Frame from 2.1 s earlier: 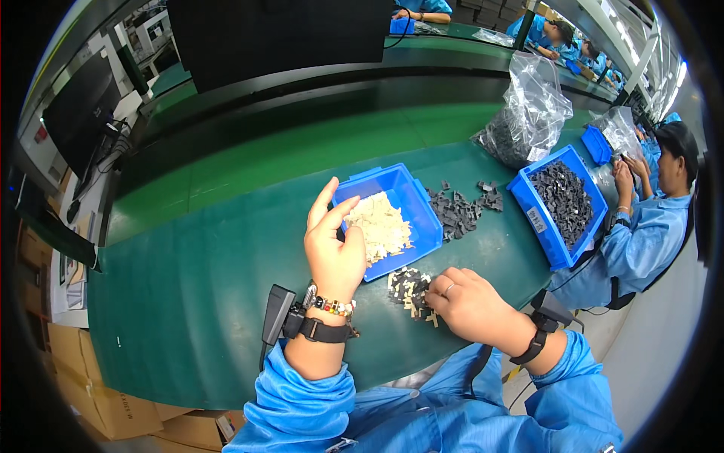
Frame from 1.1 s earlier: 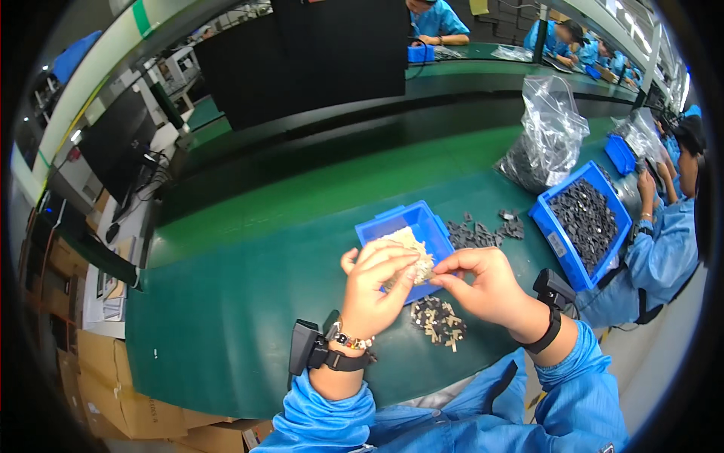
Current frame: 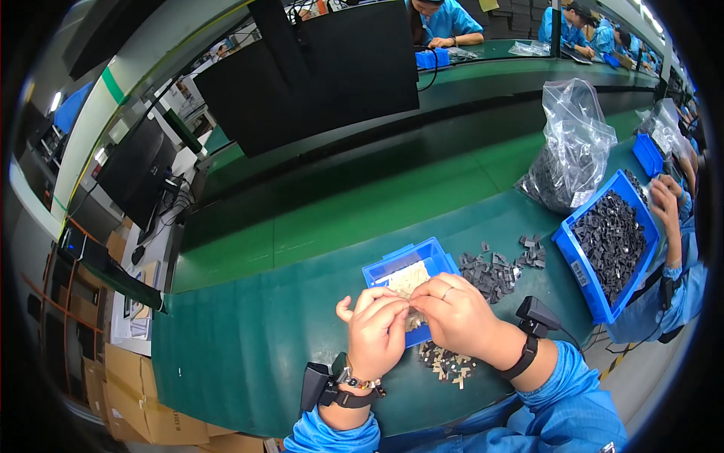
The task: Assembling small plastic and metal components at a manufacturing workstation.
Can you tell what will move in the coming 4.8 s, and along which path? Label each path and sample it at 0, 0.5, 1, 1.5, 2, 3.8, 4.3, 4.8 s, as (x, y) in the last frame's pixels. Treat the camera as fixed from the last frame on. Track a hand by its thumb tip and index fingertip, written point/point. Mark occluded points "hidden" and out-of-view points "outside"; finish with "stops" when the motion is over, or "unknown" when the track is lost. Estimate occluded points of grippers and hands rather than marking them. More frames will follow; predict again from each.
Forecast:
left hand: (406, 309)/(410, 308) (398, 305)/(403, 304) (405, 310)/(410, 307) (408, 311)/(412, 310) (403, 310)/(407, 308) (402, 310)/(405, 311) (389, 306)/(386, 289) (398, 321)/(394, 286)
right hand: (424, 312)/(416, 304) (437, 296)/(433, 291) (426, 308)/(421, 303) (426, 310)/(421, 308) (429, 310)/(424, 307) (426, 314)/(424, 306) (469, 261)/(468, 253) (483, 256)/(473, 236)

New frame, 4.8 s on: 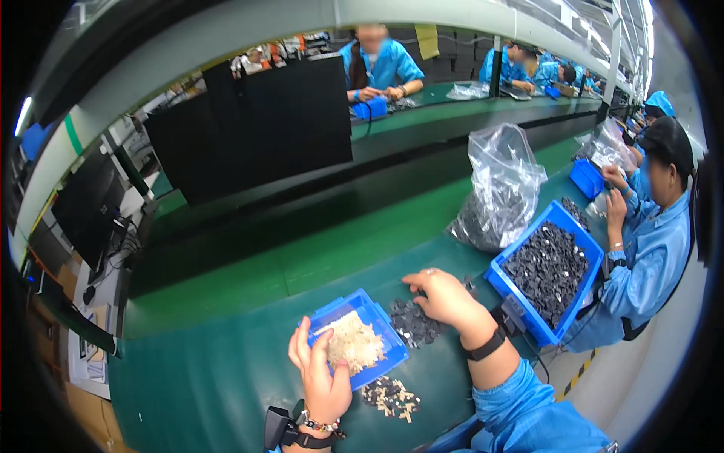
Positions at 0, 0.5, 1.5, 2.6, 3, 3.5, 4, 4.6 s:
small black plastic clip: hidden (382, 320) (367, 351) (366, 351) (365, 351) (366, 358) (363, 376) (372, 378)
left hand: (338, 366)/(331, 334) (355, 364)/(343, 348) (344, 368)/(351, 359) (347, 367)/(352, 361) (347, 367)/(352, 362) (348, 368)/(352, 367) (353, 376)/(355, 376) (356, 377)/(361, 374)
right hand: (417, 299)/(406, 282) (386, 342)/(379, 317) (368, 359)/(368, 358) (368, 359)/(367, 358) (367, 360)/(367, 359) (370, 365)/(379, 365) (372, 386)/(360, 372) (368, 389)/(365, 376)

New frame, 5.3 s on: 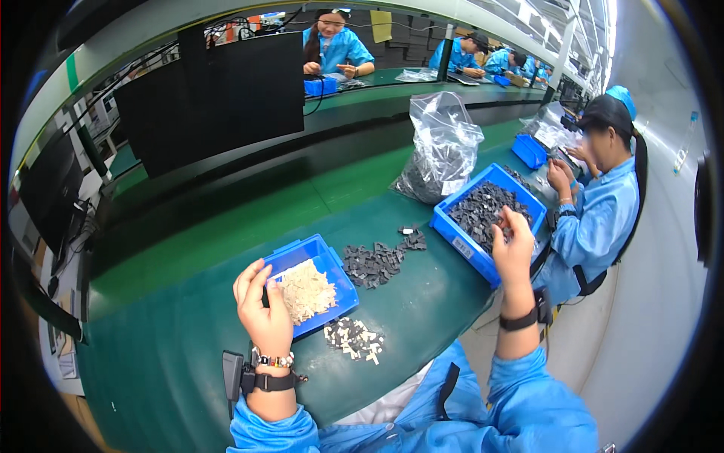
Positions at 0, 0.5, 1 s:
left hand: (270, 285)/(270, 271) (283, 287)/(279, 264) (286, 286)/(282, 265)
right hand: (493, 231)/(497, 218) (389, 337)/(382, 329) (374, 342)/(375, 332)

